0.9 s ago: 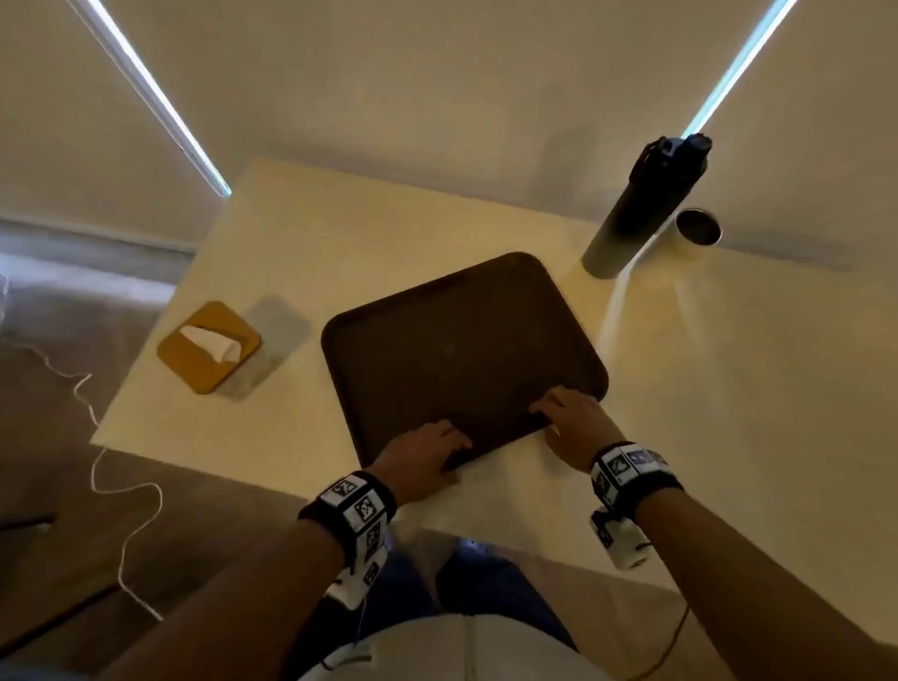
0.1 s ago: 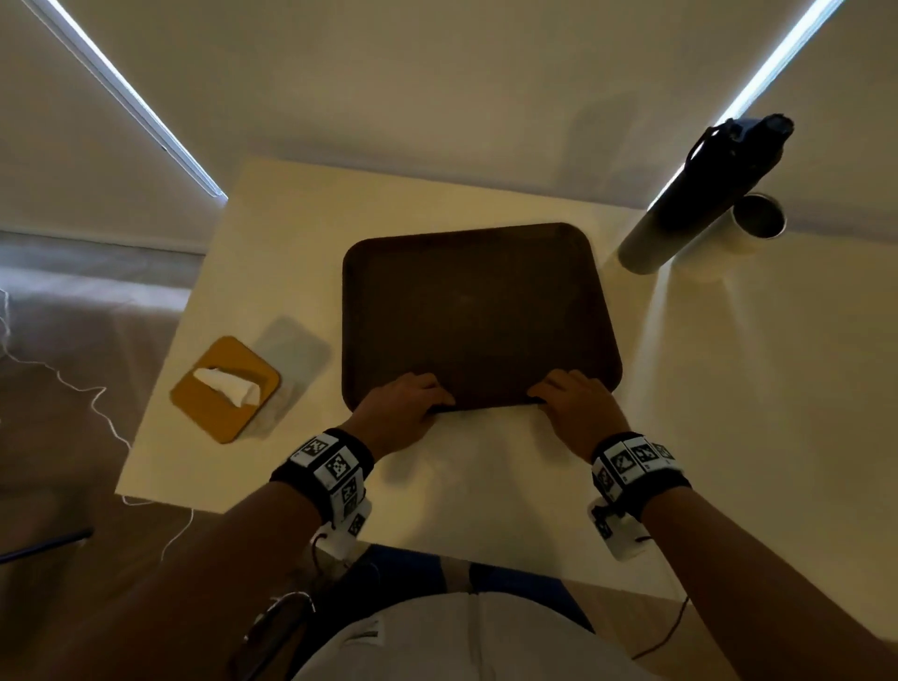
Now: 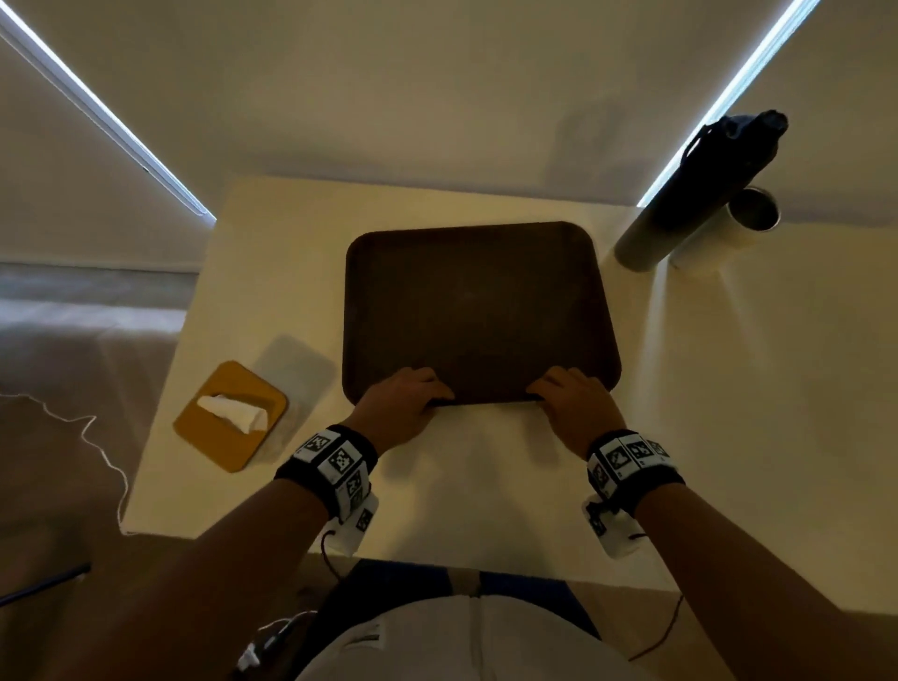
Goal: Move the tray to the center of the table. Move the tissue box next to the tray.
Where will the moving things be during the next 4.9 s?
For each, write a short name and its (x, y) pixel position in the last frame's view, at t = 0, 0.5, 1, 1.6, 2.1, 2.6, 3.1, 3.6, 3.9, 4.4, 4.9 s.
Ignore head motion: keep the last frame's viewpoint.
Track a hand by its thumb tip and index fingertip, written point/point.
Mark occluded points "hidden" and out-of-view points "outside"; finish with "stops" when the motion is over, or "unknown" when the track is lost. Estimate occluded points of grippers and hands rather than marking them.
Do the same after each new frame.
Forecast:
dark brown tray: (478, 313) (469, 290) (466, 285) stops
tissue box with orange-brown lid: (232, 416) (232, 416) (232, 416) (232, 416) (232, 416) (232, 416) (232, 416) (236, 287) (249, 213) (254, 201) (255, 199)
left hand: (435, 404)/(452, 391) (413, 376)/(429, 364) (406, 370)/(418, 357) (406, 369)/(419, 356) (379, 365)/(383, 346) (185, 418)/(182, 385) (200, 458)/(206, 385) (207, 327)/(213, 266) (226, 250)/(227, 201) (232, 235)/(231, 190) (215, 191)/(228, 185)
right hand: (546, 407)/(535, 394) (518, 391)/(511, 377) (515, 383)/(507, 370) (514, 381)/(507, 369) (485, 380)/(473, 370) (288, 445)/(289, 382) (240, 463)/(271, 383) (248, 331)/(273, 262) (259, 252)/(282, 193) (265, 238)/(291, 175) (260, 219)/(293, 197)

